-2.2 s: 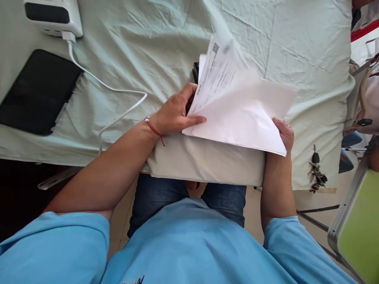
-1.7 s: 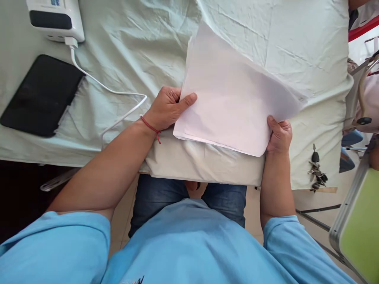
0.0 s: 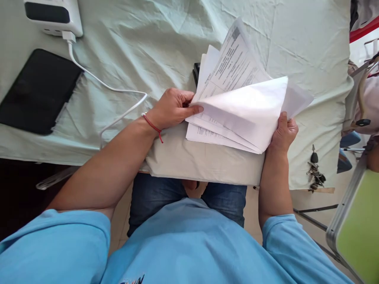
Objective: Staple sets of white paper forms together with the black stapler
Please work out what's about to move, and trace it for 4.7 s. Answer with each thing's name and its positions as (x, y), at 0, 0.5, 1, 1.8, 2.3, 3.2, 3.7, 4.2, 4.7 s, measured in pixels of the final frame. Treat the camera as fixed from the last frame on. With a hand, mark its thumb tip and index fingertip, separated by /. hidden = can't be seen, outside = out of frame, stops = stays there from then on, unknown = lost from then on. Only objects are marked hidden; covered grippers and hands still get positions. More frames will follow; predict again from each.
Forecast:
stack of white paper forms: (240, 103) (241, 99) (241, 104) (236, 103) (233, 112) (226, 131) (228, 138) (228, 140) (238, 139)
right hand: (284, 110)/(279, 114) (284, 109)/(279, 115) (285, 110)/(278, 113) (278, 111)/(276, 115) (276, 113)/(276, 121) (264, 130)/(269, 129) (265, 126)/(271, 127) (265, 125)/(266, 128) (270, 122)/(274, 127)

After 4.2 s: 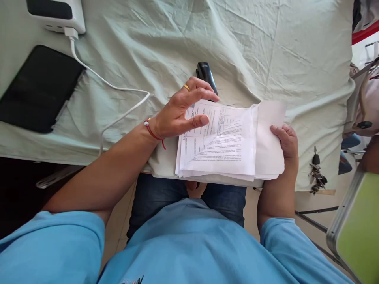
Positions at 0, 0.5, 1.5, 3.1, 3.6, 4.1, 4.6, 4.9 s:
stack of white paper forms: (230, 140) (240, 140) (233, 135) (228, 125) (221, 131) (241, 103) (233, 122) (232, 133)
left hand: (207, 130)/(219, 103) (221, 162)/(235, 123) (200, 99)/(196, 106) (199, 113)/(204, 105) (185, 125)/(193, 110) unknown
right hand: (267, 126)/(268, 129) (273, 123)/(276, 127) (272, 124)/(273, 118) unknown

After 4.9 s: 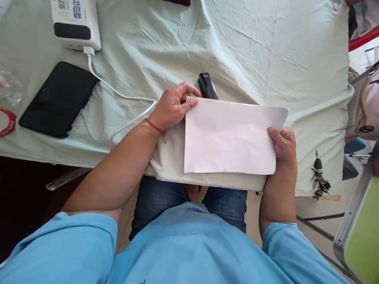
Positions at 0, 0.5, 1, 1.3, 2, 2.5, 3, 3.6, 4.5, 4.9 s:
stack of white paper forms: (233, 137) (240, 145) (241, 141) (241, 140) (242, 139) (236, 147) (239, 116) (238, 115) (234, 119) (234, 119)
black stapler: (208, 88) (208, 88) (208, 90) (209, 90) (209, 93) (208, 79) stops
left hand: (199, 103)/(198, 100) (200, 115)/(208, 94) (197, 99)/(207, 95) (203, 102)/(211, 97) (199, 108)/(212, 103) (199, 94)/(203, 85) (210, 117)/(201, 110) (209, 108)/(190, 111) (204, 97)/(193, 109) (203, 96)/(189, 107)
right hand: (266, 126)/(266, 130) (266, 132)/(269, 134) (269, 129)/(272, 131) (269, 128)/(271, 131) (271, 126)/(272, 129) (273, 126)/(273, 130) (277, 120)/(276, 125) (272, 124)/(279, 124) (275, 120)/(274, 120) (274, 118)/(274, 120)

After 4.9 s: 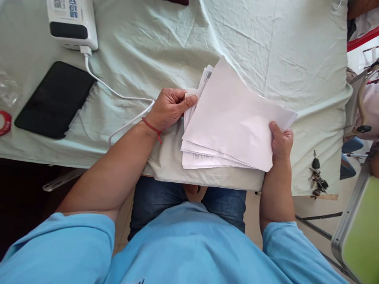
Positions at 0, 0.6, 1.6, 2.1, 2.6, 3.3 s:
stack of white paper forms: (232, 120) (233, 120) (233, 129) stops

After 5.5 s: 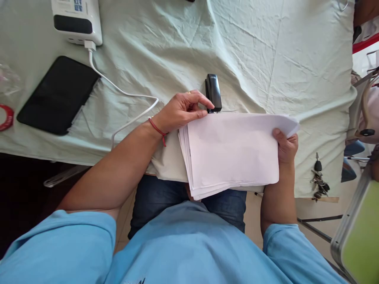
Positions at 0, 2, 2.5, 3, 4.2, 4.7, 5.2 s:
stack of white paper forms: (234, 151) (239, 116) (264, 111) (261, 111) (257, 114) (268, 115) (250, 113)
left hand: (212, 115)/(211, 110) (190, 84)/(199, 92) (199, 96)/(202, 91) (207, 111)/(203, 98) (204, 88)/(191, 105) (212, 111)/(205, 109) (206, 98)/(204, 98)

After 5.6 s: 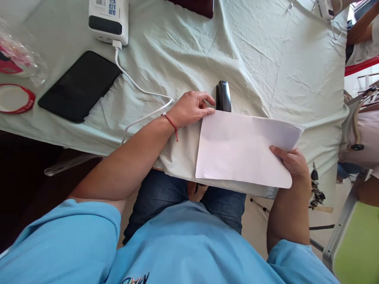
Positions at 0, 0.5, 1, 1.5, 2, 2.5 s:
left hand: (211, 112)/(214, 110) (210, 115)/(217, 110) (209, 114)/(220, 96) (212, 112)/(229, 101) (210, 114)/(225, 107) (204, 109)/(218, 101)
right hand: (266, 148)/(272, 148) (269, 143)/(272, 146) (270, 143)/(273, 145) (274, 142)/(277, 142) (274, 142)/(276, 143) (271, 134)/(269, 134)

